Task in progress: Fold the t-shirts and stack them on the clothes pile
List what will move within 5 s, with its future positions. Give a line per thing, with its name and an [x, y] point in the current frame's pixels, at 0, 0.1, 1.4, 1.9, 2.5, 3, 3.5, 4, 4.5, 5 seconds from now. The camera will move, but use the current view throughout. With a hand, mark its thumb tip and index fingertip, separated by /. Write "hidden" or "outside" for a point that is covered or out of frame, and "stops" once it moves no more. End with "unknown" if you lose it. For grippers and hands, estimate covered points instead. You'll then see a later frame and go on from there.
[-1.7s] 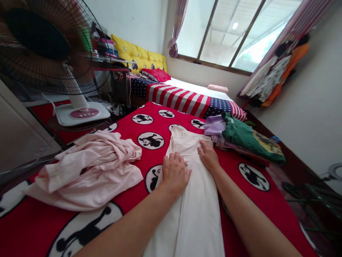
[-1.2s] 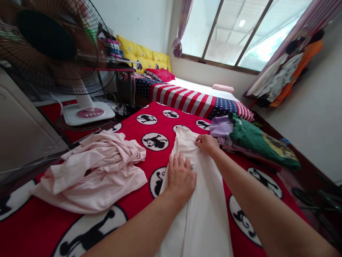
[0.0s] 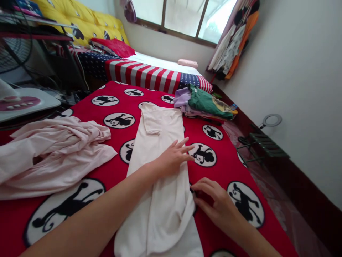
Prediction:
cream t-shirt with pink print: [159, 168] [159, 165] [164, 173] [161, 170] [162, 153] [163, 144] [163, 147] [166, 148] [163, 148] [160, 148]
left hand: [177, 160]/[192, 161] [180, 169]/[187, 175] [146, 162]/[163, 161] [126, 231]/[150, 227] unknown
right hand: [198, 198]/[191, 191] [197, 201]/[188, 192] [217, 219]/[202, 206] [188, 212]/[176, 213] unknown

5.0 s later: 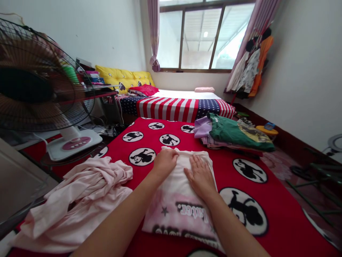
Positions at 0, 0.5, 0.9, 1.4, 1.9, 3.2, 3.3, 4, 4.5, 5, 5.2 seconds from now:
cream t-shirt with pink print: [182, 193] [181, 195] [181, 194] [181, 194] [187, 193] [186, 192] [188, 193] [186, 192] [184, 192] [185, 186] [186, 188]
left hand: [177, 158]/[179, 158] [171, 155]/[173, 154] [170, 157]/[172, 158] [171, 148]/[171, 149] [188, 170]/[186, 160] [188, 176]/[188, 163] [188, 177]/[186, 163] [182, 172]/[181, 159] [182, 167]/[180, 155] [176, 163]/[175, 153] [175, 162]/[176, 155]
right hand: [186, 168]/[191, 158] [187, 168]/[190, 158] [187, 168]/[190, 158] [187, 168]/[190, 158] [196, 165]/[200, 156] [192, 168]/[192, 158] [197, 166]/[199, 157] [188, 170]/[196, 159] [190, 166]/[192, 157] [166, 240]/[165, 203] [174, 231]/[166, 208]

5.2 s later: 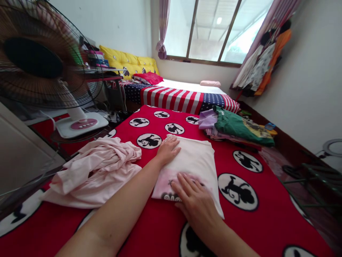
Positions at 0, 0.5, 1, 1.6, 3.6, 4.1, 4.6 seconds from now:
cream t-shirt with pink print: [190, 169] [195, 137] [207, 156] [208, 172] [240, 87] [241, 123] [241, 124]
left hand: [180, 147]/[182, 141] [154, 130]/[166, 130] unknown
right hand: [178, 201]/[172, 184] [202, 116]/[199, 117] [240, 143]/[227, 149] [207, 165]/[205, 154] [267, 68]/[267, 61] [235, 114]/[238, 112] [213, 122]/[210, 118]

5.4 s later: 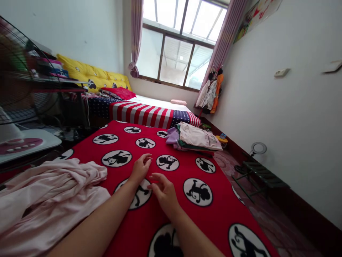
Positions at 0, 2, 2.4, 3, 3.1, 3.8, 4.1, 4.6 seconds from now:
light pink t-shirt: [51, 200] [158, 178] [154, 165] [157, 168] [157, 168] [154, 167] stops
left hand: [151, 159]/[152, 156] [159, 190]/[164, 182] [100, 159]/[97, 158] [141, 178]/[143, 164] [141, 187]/[146, 164] [131, 177]/[129, 164] [133, 176]/[130, 164] [133, 175]/[130, 164]

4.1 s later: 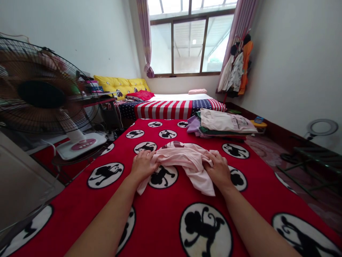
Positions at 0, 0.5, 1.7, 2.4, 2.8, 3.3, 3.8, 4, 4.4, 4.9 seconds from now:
light pink t-shirt: [179, 157] [180, 157] [180, 157] [180, 157] [179, 166] [177, 171] [175, 191] [179, 162] [179, 176] [176, 175]
left hand: [160, 162]/[156, 152] [159, 161]/[156, 152] [159, 160]/[156, 153] [154, 158]/[159, 154] [155, 153]/[156, 160] [160, 179]/[164, 171] [140, 141]/[144, 140] [149, 117]/[146, 112] [150, 164]/[147, 169] [151, 164]/[142, 151]
right hand: [204, 160]/[203, 156] [205, 160]/[204, 156] [205, 159]/[203, 156] [205, 159]/[204, 153] [223, 146]/[221, 154] [203, 170]/[202, 166] [220, 149]/[219, 154] [211, 124]/[212, 125] [204, 189]/[193, 178] [193, 156]/[194, 146]

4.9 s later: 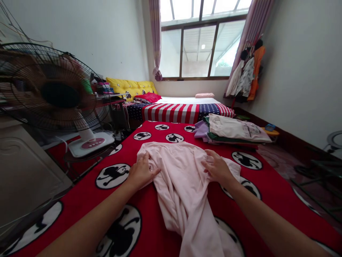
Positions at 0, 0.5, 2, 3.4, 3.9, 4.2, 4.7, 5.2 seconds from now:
light pink t-shirt: [183, 182] [179, 167] [172, 154] [176, 192] [174, 187] [166, 179] [166, 181] [165, 178]
left hand: [158, 168]/[149, 154] [149, 126]/[148, 116] [127, 147]/[129, 150] [99, 199]/[93, 200] [183, 159]/[181, 151] [185, 160]/[180, 151] unknown
right hand: [202, 164]/[203, 153] [201, 129]/[202, 127] [217, 164]/[221, 159] unknown

